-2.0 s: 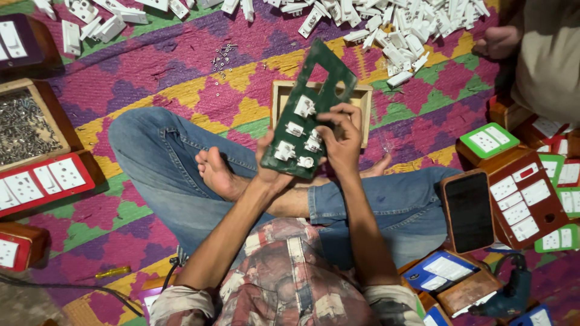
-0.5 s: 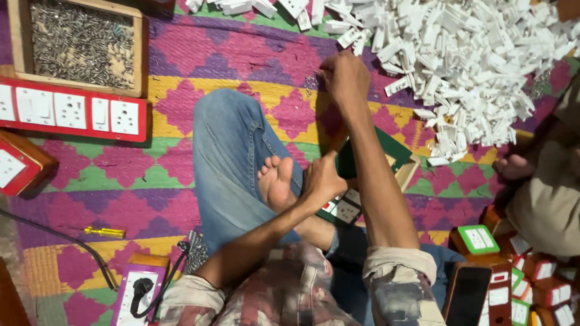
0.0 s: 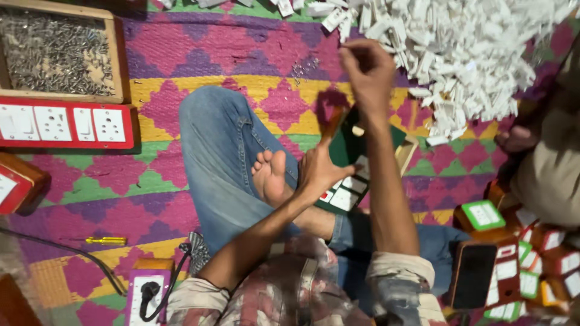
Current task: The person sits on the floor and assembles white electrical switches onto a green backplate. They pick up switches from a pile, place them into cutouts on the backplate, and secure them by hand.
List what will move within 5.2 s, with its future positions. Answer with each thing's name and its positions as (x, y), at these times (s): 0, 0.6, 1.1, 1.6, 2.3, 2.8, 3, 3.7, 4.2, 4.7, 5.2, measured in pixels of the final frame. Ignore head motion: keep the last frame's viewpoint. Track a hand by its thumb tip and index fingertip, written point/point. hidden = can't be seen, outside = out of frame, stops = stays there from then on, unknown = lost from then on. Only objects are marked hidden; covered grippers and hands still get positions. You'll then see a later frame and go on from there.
green switchboard backplate: (355, 161) (359, 159) (358, 159) (359, 161) (350, 147) (365, 157) (360, 161) (358, 165) (359, 167) (357, 158) (342, 165)
left hand: (356, 168)/(337, 136) (365, 164)/(350, 145) (365, 165)/(350, 147) (364, 168)/(349, 146) (360, 159)/(347, 140) (376, 215)/(390, 163) (371, 220)/(391, 161) (371, 217)/(370, 148) (378, 213)/(367, 140) (375, 208)/(360, 130) (324, 176)/(347, 135)
right hand: (342, 50)/(345, 46) (376, 178)/(379, 173) (372, 174)/(374, 169) (371, 174)/(380, 171) (371, 169)/(369, 160) (390, 175)/(375, 168) (381, 175)/(367, 172) (408, 168)/(377, 166) (350, 72)/(349, 63) (327, 61)/(328, 56) (412, 137)/(417, 138)

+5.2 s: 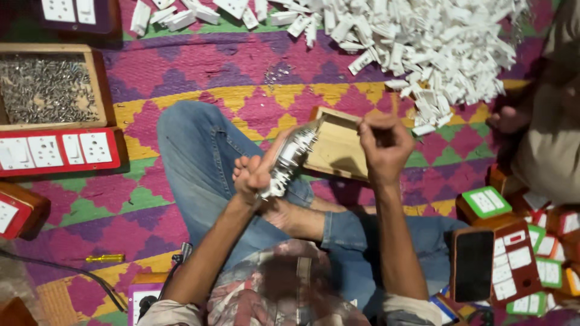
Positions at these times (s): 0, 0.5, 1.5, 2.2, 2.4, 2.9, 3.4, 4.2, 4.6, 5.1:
green switchboard backplate: (290, 158) (304, 177) (313, 187) (303, 180) stops
left hand: (266, 168)/(297, 129) (276, 166)/(283, 155) (283, 163)/(296, 173) (255, 153)/(264, 154) (254, 154)/(263, 153) (253, 155)/(261, 151) (253, 158)/(261, 154) (259, 162)/(263, 154) (273, 166)/(274, 154) (254, 154)/(268, 150)
right hand: (363, 126)/(368, 126) (356, 180)/(357, 172) (355, 186)/(350, 179) (350, 193)/(351, 178) (349, 190)/(348, 186) (350, 192)/(346, 182) stops

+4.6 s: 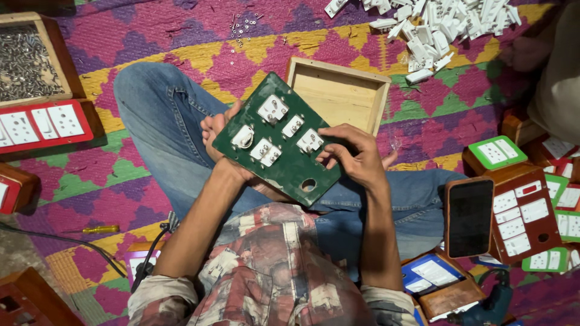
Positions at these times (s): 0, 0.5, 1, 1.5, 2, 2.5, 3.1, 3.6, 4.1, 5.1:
green switchboard backplate: (283, 139) (282, 138) (280, 132) (322, 113) (315, 101) (304, 105) (305, 107) (302, 101) stops
narrow white switch: hidden hidden hidden outside outside outside outside outside (340, 88) (354, 118)
left hand: (251, 123)/(251, 111) (228, 112)/(241, 106) (218, 102)/(265, 97) (266, 113)/(302, 109) (318, 123)/(321, 114) (310, 128)/(315, 124) (307, 130)/(314, 128) (310, 129)/(318, 126) stops
right hand: (330, 143)/(323, 134) (329, 142)/(325, 130) (347, 143)/(341, 124) (371, 124)/(368, 118) (376, 105)/(355, 110) (327, 70)/(325, 65) outside outside (334, 97)/(361, 85) (362, 115)/(364, 98)

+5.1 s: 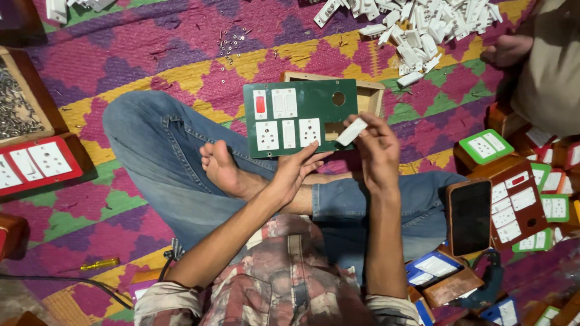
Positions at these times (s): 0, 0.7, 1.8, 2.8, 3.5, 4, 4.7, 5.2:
narrow white switch: (352, 131) (328, 130) hidden (331, 138) stops
left hand: (314, 144)/(319, 139) (317, 148)/(321, 141) (319, 152)/(324, 151) (318, 152)/(323, 144) stops
right hand: (362, 131)/(363, 115) (328, 136)/(335, 124) (237, 38)/(240, 31) (331, 129)/(332, 120) (326, 123)/(330, 118) (331, 126)/(332, 123) (331, 125)/(336, 125) (330, 128)/(339, 110)

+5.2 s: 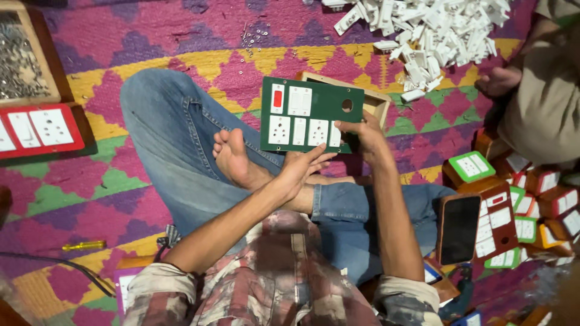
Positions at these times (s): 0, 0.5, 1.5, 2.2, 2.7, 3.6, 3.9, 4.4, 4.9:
green switchboard backplate: (311, 116) (334, 125) (349, 141) (204, 12) (278, 66) (338, 126) stops
narrow white switch: (335, 134) (363, 142) (364, 143) outside (277, 30) (349, 103) stops
left hand: (323, 147)/(326, 141) (345, 175)/(364, 120) (327, 195)/(350, 128) (149, 39)/(193, 17) (236, 67)/(297, 63) (314, 121)/(343, 119) (315, 120)/(344, 124) (312, 120)/(339, 119) (313, 120)/(340, 118)
right hand: (338, 125)/(348, 109) (383, 115)/(372, 112) (446, 95)/(393, 101) (265, 41)/(265, 38) (340, 65)/(345, 69) (358, 115)/(363, 110) stops

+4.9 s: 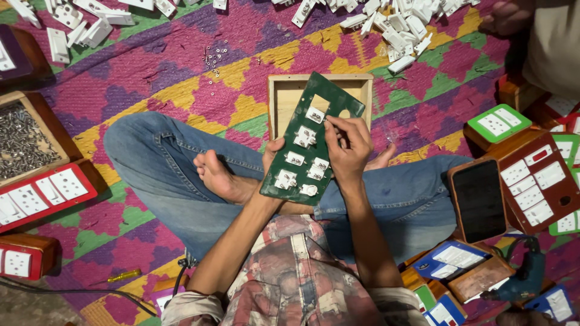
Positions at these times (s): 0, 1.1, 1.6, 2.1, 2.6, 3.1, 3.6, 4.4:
left hand: (282, 139)/(313, 130) (283, 140)/(316, 131) (286, 142)/(321, 139) (294, 140)/(320, 139) (300, 135)/(323, 134) (296, 139)/(318, 133) (299, 139)/(322, 137) (298, 140)/(324, 137)

